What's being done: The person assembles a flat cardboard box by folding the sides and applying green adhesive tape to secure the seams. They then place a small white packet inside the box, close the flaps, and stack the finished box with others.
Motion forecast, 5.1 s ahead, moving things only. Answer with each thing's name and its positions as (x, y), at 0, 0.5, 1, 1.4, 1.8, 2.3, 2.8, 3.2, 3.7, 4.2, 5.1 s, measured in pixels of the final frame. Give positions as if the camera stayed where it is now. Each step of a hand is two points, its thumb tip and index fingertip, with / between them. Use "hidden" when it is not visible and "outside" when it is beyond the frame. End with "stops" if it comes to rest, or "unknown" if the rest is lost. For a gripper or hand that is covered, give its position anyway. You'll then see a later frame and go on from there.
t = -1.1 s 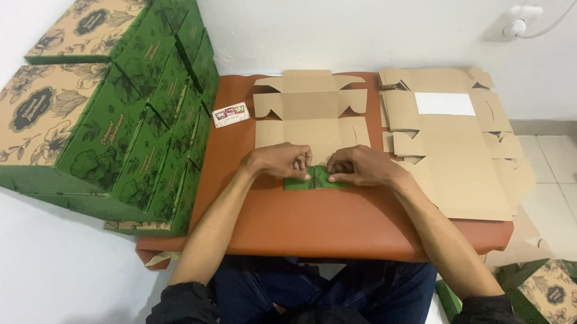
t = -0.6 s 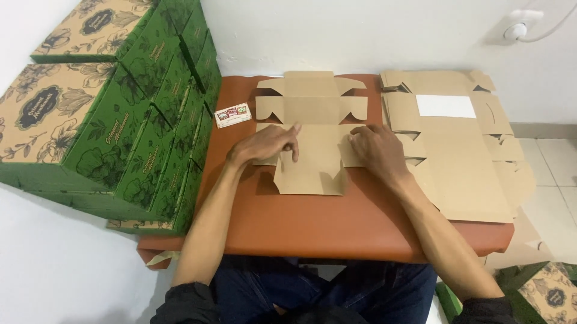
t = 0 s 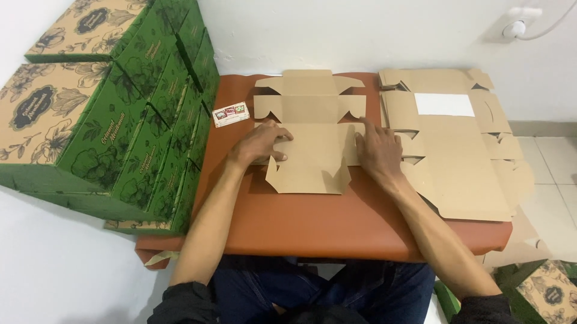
left hand: (283, 163)/(289, 142) (283, 162)/(289, 140) (263, 135)/(271, 128) (261, 112)/(266, 117) (266, 113)/(264, 124) (290, 137)/(296, 122) (298, 152)/(304, 136) (297, 153)/(305, 134) (285, 115)/(281, 122) (277, 138)/(274, 135) (265, 124)/(276, 103)
right hand: (360, 137)/(362, 120) (362, 123)/(355, 110) (326, 149)/(319, 144) (328, 147)/(319, 144) (329, 144)/(320, 142) (327, 147)/(319, 144) (326, 147)/(317, 145) (326, 146)/(317, 144) (352, 127)/(338, 122) (353, 126)/(355, 105) (394, 106)/(386, 104)

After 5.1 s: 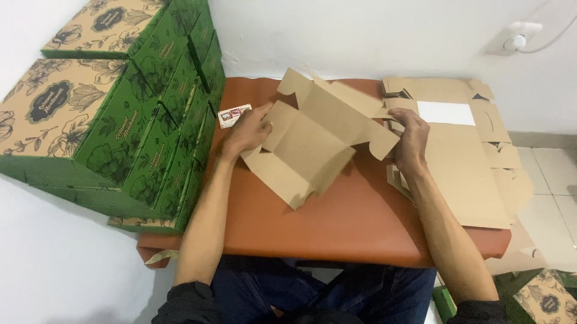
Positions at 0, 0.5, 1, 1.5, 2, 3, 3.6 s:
brown and green cardboard box blank: (318, 137) (336, 137) (334, 138) (355, 133) (348, 135) (348, 135) (344, 132)
left hand: (271, 126)/(281, 106) (300, 145)/(304, 129) (307, 150)/(297, 131) (298, 161)/(296, 152) (316, 149)/(316, 144) (323, 160)/(321, 152) (313, 153)/(314, 148)
right hand: (398, 113)/(389, 111) (408, 130)/(416, 116) (348, 166)/(343, 162) (344, 150)/(342, 146) (338, 149)/(339, 149) (342, 158)/(341, 142) (379, 194)/(351, 141)

